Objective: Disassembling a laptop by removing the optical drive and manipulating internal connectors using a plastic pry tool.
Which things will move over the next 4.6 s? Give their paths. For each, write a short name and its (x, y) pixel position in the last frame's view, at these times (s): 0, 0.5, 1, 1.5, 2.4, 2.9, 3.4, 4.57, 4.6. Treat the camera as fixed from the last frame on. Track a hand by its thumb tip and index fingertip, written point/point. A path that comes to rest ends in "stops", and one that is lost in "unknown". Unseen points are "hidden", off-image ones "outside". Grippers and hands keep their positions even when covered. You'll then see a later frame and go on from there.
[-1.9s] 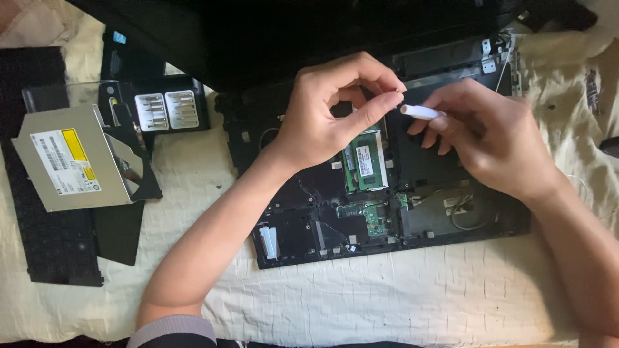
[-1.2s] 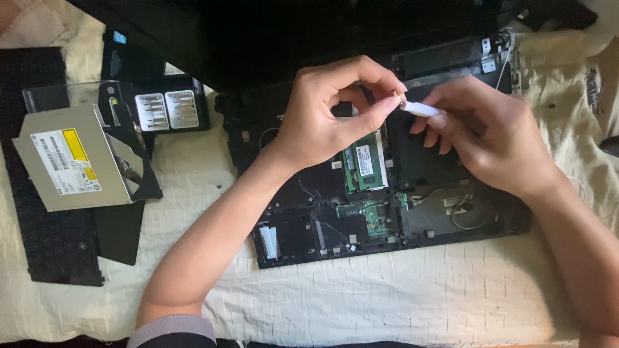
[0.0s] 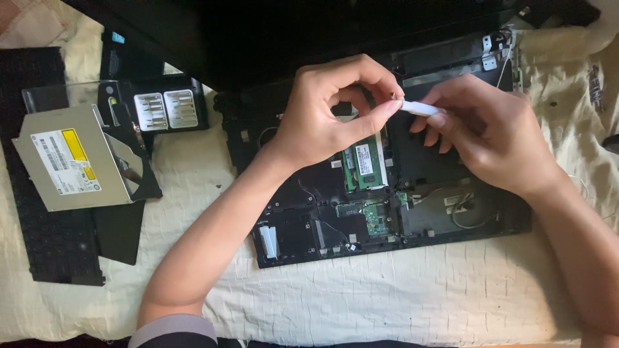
white precision screwdriver: (424, 109) (423, 110) (423, 111) (423, 111) (455, 96) (453, 97) (453, 96) (446, 101) (446, 101)
left hand: (397, 108)/(398, 99) (399, 111)/(400, 101) (401, 113)/(401, 104) (401, 112)/(402, 105) (398, 116)/(400, 110) (397, 116)/(396, 109) (398, 118)/(397, 110) (395, 122)/(396, 117) (395, 122)/(396, 117)
right hand: (431, 118)/(426, 106) (431, 119)/(426, 107) (430, 119)/(424, 105) (431, 119)/(425, 105) (462, 95)/(480, 80) (451, 101)/(467, 82) (465, 98)/(461, 72) (459, 95)/(451, 87) (458, 95)/(451, 87)

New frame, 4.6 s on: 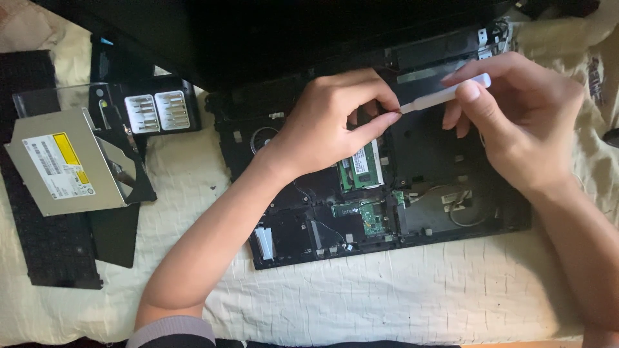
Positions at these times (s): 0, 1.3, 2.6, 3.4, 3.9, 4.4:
left hand: (393, 117)/(394, 112) (395, 117)/(395, 109) (388, 92)/(397, 84) (387, 86)/(399, 75) (386, 83)/(392, 71) (387, 112)/(392, 86)
right hand: (458, 89)/(451, 80) (453, 90)/(449, 81) (452, 96)/(451, 85) (441, 100)/(440, 88) (429, 108)/(436, 97) (424, 115)/(429, 105)

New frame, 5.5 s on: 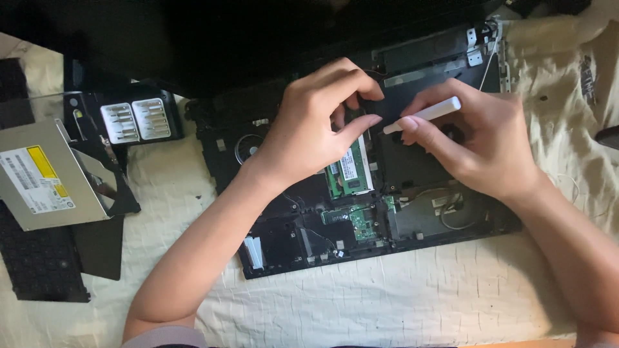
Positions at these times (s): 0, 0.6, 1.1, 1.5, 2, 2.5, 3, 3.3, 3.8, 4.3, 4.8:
white precision screwdriver: (422, 116) (424, 126) (422, 127) (419, 114) (422, 112) (427, 107) (420, 111) (416, 101) (507, 61) (499, 64) (479, 68)
left hand: (374, 120)/(376, 98) (373, 121)/(375, 98) (348, 78)/(357, 68) (356, 88)/(365, 77) (369, 114)/(377, 94) (368, 111)/(372, 86) (367, 112)/(364, 76) (359, 106)/(361, 79) (361, 100)/(362, 82) (372, 100)/(381, 82) (373, 110)/(387, 77)
right hand: (408, 123)/(413, 113) (407, 133)/(414, 127) (408, 136)/(412, 127) (410, 122)/(405, 103) (411, 119)/(408, 104) (413, 115)/(412, 95) (408, 113)/(407, 94) (417, 96)/(419, 91) (520, 53)/(508, 47) (483, 62)/(500, 50) (461, 71)/(476, 54)

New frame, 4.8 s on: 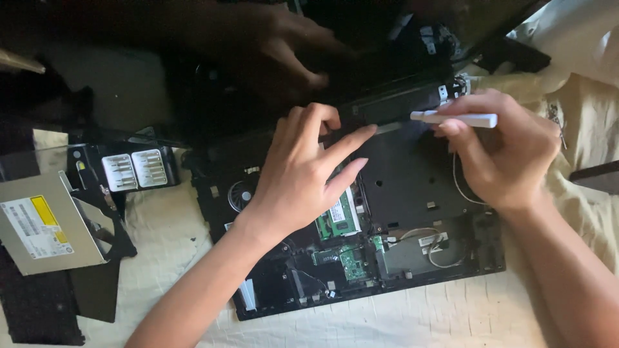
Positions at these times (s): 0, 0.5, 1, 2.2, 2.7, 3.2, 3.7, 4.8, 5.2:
white precision screwdriver: (453, 119) (452, 116) (472, 112) (469, 115) (467, 115) (469, 109) (470, 106) (468, 115) (468, 114)
left hand: (358, 156)/(370, 128) (358, 156)/(371, 126) (359, 163)/(382, 123) (363, 163)/(390, 122) stops
right hand: (437, 121)/(449, 107) (443, 113)/(452, 105) (462, 106)/(477, 101) (458, 110)/(470, 102) (456, 111)/(467, 103) (459, 106)/(471, 98) (456, 100)/(470, 96) (453, 110)/(469, 101) (455, 109)/(470, 102)

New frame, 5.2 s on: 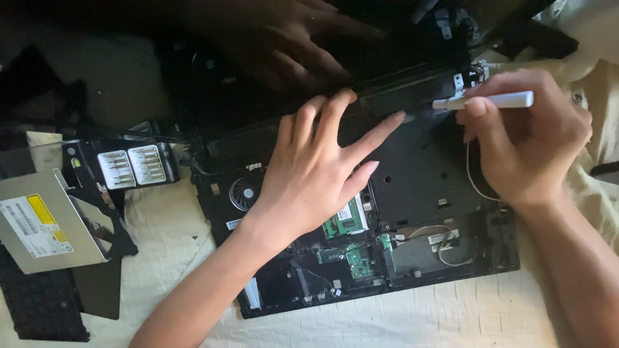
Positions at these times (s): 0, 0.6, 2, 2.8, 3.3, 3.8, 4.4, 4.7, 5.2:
white precision screwdriver: (482, 102) (482, 103) (447, 136) (465, 112) (483, 109) (477, 108) (474, 105) (473, 103) (510, 95)
right hand: (467, 97)/(485, 89) (467, 96)/(485, 89) (436, 115)/(455, 111) (439, 99)/(458, 97) (456, 92)/(474, 94) (448, 97)/(468, 94) (447, 96)/(461, 99) (445, 96)/(459, 103) (483, 79)/(497, 88)

